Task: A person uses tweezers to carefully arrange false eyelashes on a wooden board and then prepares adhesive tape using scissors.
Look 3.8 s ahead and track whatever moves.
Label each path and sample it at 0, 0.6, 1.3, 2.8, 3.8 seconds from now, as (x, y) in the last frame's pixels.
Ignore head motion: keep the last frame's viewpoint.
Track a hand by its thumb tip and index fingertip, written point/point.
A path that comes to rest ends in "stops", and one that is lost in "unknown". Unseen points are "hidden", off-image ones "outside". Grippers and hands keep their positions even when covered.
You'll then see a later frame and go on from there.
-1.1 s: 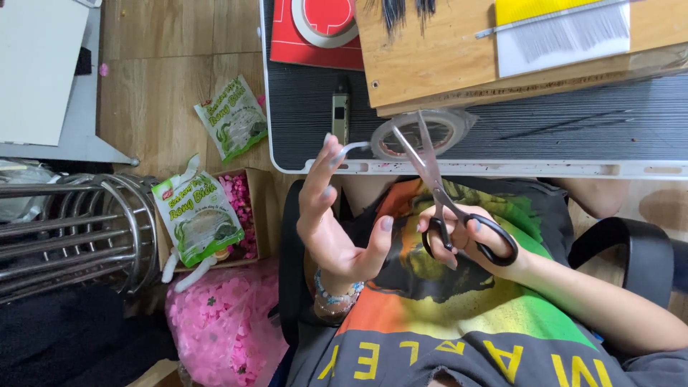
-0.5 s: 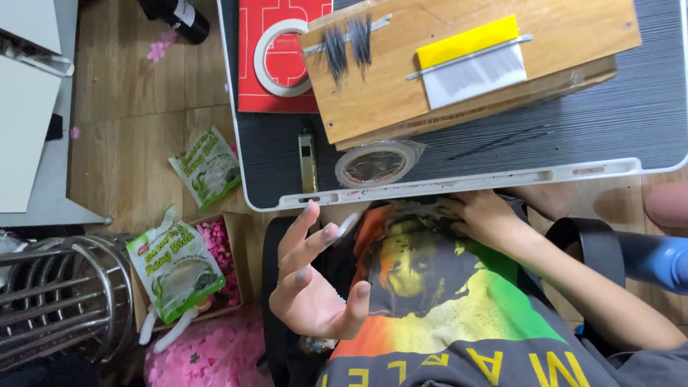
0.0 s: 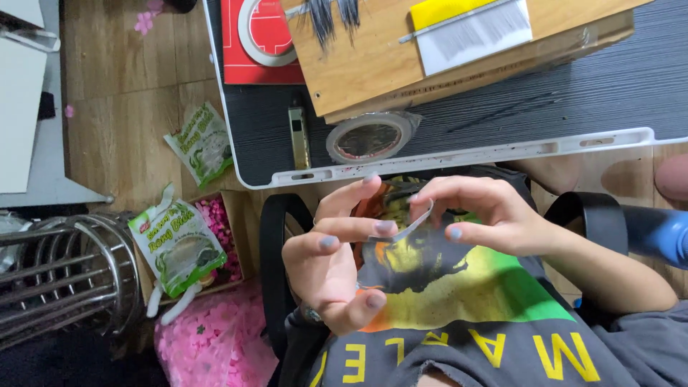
strip of adhesive tape: (411, 228) (397, 229) (481, 185) (504, 111) (491, 57)
left hand: (374, 291)/(337, 244) (359, 295)/(324, 246) (394, 208)/(387, 196) (469, 124)/(487, 81) (418, 34)/(417, 49)
right hand: (447, 231)/(413, 203) (431, 223)/(431, 227) (568, 182)/(576, 178) (578, 120)/(584, 109) (561, 55)/(586, 84)

